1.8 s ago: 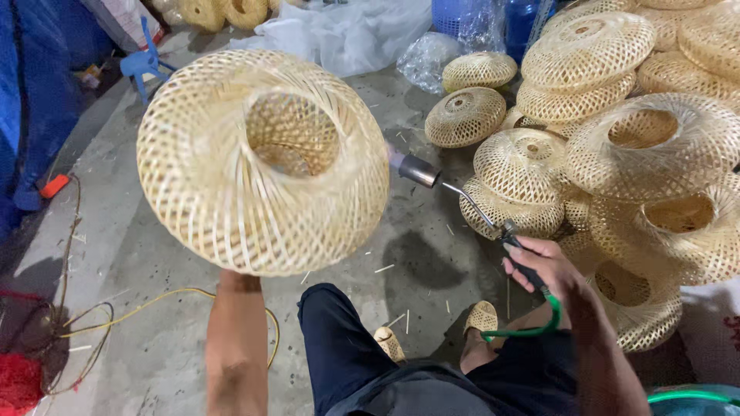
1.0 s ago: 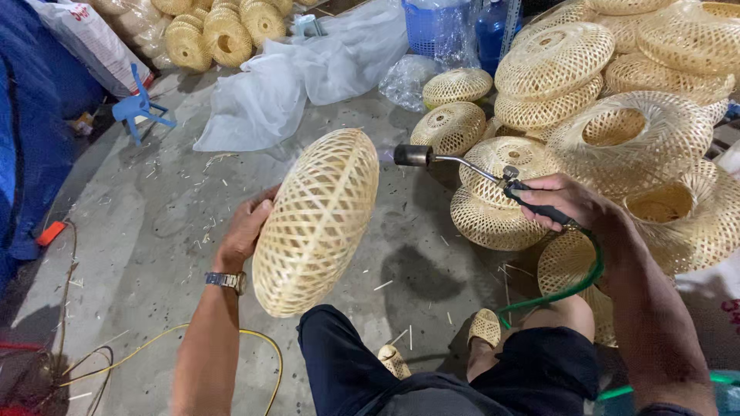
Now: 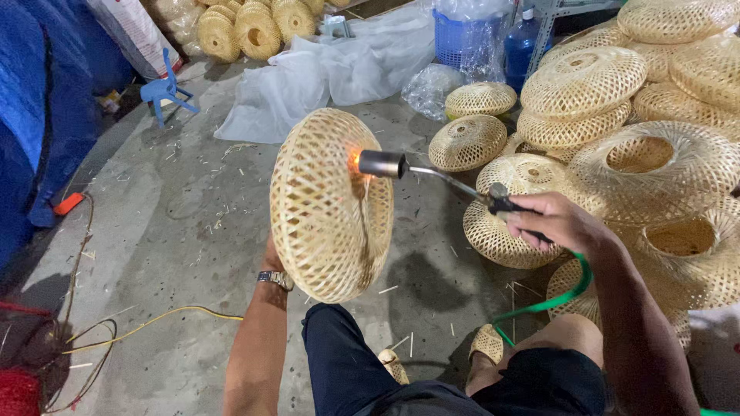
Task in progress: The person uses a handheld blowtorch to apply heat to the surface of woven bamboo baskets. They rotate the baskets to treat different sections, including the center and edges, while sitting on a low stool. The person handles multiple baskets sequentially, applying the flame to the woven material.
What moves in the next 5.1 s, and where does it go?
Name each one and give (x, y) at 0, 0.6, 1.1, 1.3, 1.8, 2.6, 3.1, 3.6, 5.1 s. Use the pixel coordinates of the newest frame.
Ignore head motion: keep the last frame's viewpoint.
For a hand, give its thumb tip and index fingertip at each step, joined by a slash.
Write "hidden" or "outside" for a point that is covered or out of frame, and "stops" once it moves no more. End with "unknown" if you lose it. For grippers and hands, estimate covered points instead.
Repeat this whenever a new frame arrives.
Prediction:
blowtorch with green hose: (465, 188) (483, 177) (484, 203) (483, 219) (475, 243) (439, 220) (447, 215) (451, 174) (448, 205)
wide woven bamboo basket: (332, 205) (316, 214) (300, 209) (295, 206) (271, 197) (279, 183) (285, 191) (287, 198) (293, 184)
left hand: (277, 205)/(309, 189) (262, 206)/(292, 186) (261, 206)/(290, 184) (258, 220)/(287, 197) (248, 215)/(275, 190) (231, 216)/(252, 187) (235, 224)/(261, 196) (237, 206)/(265, 179) (255, 205)/(270, 182)
right hand: (514, 218)/(497, 214) (523, 207)/(519, 216) (530, 235)/(530, 245) (528, 248)/(528, 255) (525, 273)/(513, 252) (493, 251)/(477, 230) (491, 242)/(481, 234) (493, 202)/(479, 195) (503, 227)/(490, 205)

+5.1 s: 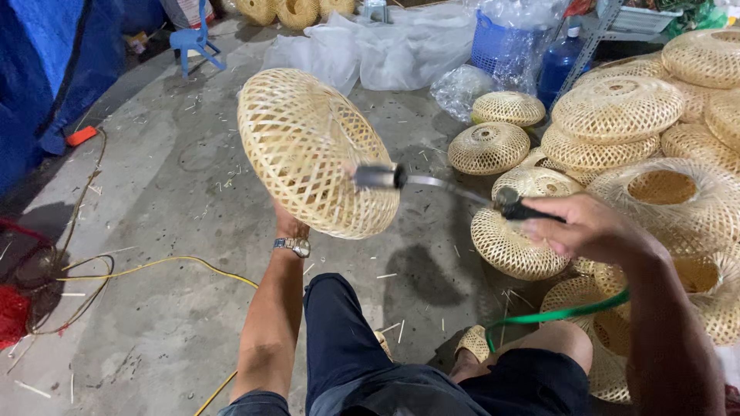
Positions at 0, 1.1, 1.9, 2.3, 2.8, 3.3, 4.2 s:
blowtorch with green hose: (472, 195) (512, 134) (488, 208) (522, 192) (524, 132) (496, 196) (442, 172)
wide woven bamboo basket: (318, 154) (319, 188) (322, 160) (311, 166) (352, 190) (298, 147) (276, 184)
left hand: (279, 168)/(295, 148) (271, 161)/(306, 148) (268, 166)/(299, 150) (252, 170)/(291, 152) (294, 160)/(337, 152) (266, 161)/(303, 138) (320, 207)/(267, 170)
right hand: (524, 223)/(512, 201) (559, 160)/(551, 173) (545, 229)/(547, 238) (561, 209)/(562, 228) (573, 157)/(570, 177) (533, 218)/(526, 225) (486, 196)/(479, 199)

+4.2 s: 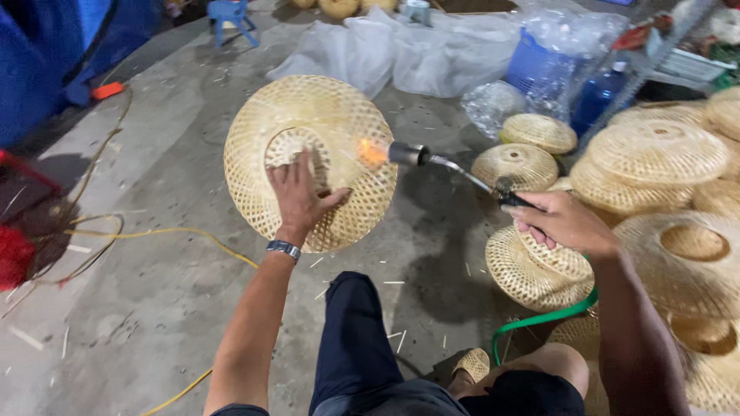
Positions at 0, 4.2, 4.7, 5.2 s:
wide woven bamboo basket: (310, 163) outside stops
left hand: (347, 194)/(304, 147) outside outside outside

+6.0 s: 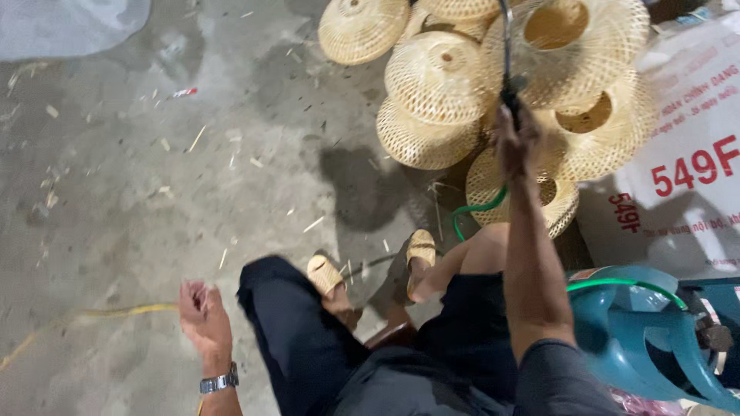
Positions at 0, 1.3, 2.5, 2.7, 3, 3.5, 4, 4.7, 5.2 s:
blowtorch with green hose: (508, 64) (594, 56) (516, 37) (484, 32) (453, 25) (394, 61) (374, 156) (387, 169) (386, 154)
round woven bamboo basket: (563, 40) outside (334, 205) (342, 210) (338, 201) stops
left hand: (215, 290)/(208, 291) (557, 77)/(566, 8) (368, 233)/(341, 197) (371, 235)/(351, 199) (373, 257)/(348, 222) (309, 229)/(265, 191) (255, 187)/(203, 166) (236, 175)/(211, 167) (244, 167)/(237, 186)
right hand: (503, 105)/(502, 93) (564, 102)/(570, 90) (503, 87)/(518, 73) (479, 82)/(489, 69) (451, 77)/(459, 64) (413, 110)/(421, 92) (406, 175)/(404, 162) (402, 183)/(414, 180) (395, 168)/(412, 169)

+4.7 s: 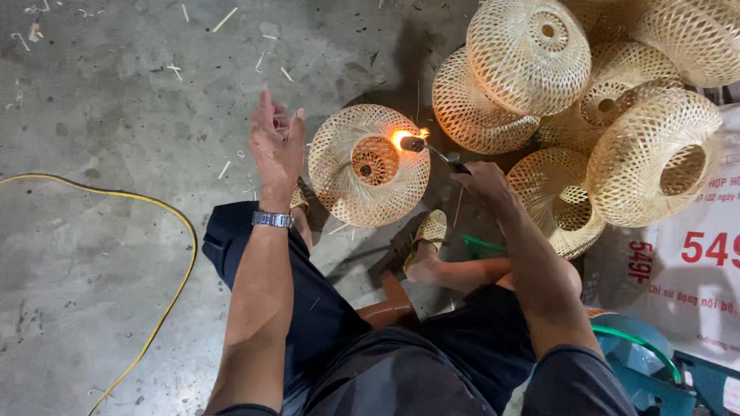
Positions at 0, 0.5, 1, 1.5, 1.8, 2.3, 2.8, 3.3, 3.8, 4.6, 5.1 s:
blowtorch with green hose: (442, 156) (445, 138) (449, 139) (441, 130) (425, 114) (368, 125) (398, 138) (360, 164) (380, 186) (427, 222) (451, 183)
left hand: (300, 117)/(273, 97) (314, 112)/(298, 132) (305, 111)/(292, 130) (305, 112)/(293, 130) (302, 113)/(292, 129) (297, 115)/(290, 127) (292, 112)/(281, 127) (289, 110)/(279, 128) (296, 110)/(284, 127) (312, 117)/(300, 130) (362, 162)/(352, 159)
right hand: (453, 177)/(464, 176) (449, 157)/(464, 164) (456, 156)/(469, 165) (447, 146)/(464, 158) (431, 131)/(449, 140) (378, 135)/(396, 136) (407, 154)/(421, 151) (374, 186)/(383, 183) (396, 211)/(408, 205) (438, 236)/(448, 231) (463, 202)/(474, 203)

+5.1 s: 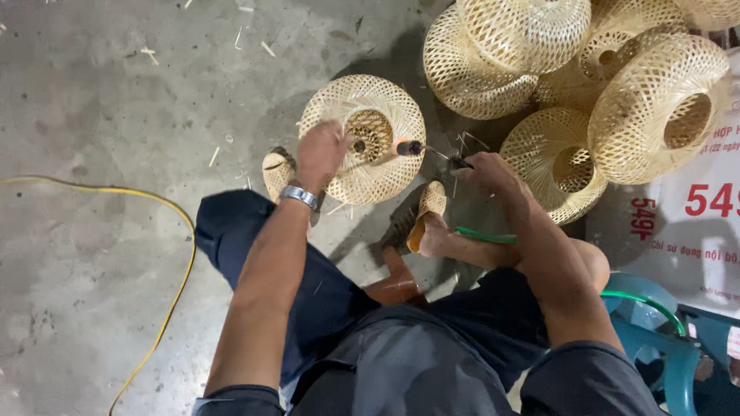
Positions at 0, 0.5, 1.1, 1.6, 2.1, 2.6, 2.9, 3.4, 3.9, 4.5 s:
blowtorch with green hose: (444, 157) (469, 132) (488, 101) (543, 63) (611, 45) (634, 9) outside (651, 34) (655, 37) (594, 72)
round woven bamboo basket: (362, 139) (359, 141) (355, 118) (338, 46) outside (338, 5) (359, 15) outside outside outside
left hand: (348, 142)/(338, 140) (380, 194)/(371, 160) (359, 165)/(361, 154) (334, 124)/(336, 114) (313, 112)/(317, 98) (321, 108)/(324, 100) (349, 108)/(343, 102) (316, 114)/(321, 81) (335, 118)/(296, 43) (361, 80)/(305, 59)
right hand: (458, 176)/(469, 176) (481, 149)/(489, 158) (502, 121)/(507, 133) (569, 101)/(566, 112) (642, 106)/(624, 102) (675, 83)/(660, 63) (644, 63)/(620, 31) (706, 108)/(693, 73) (692, 125)/(684, 87) (629, 149)/(628, 107)

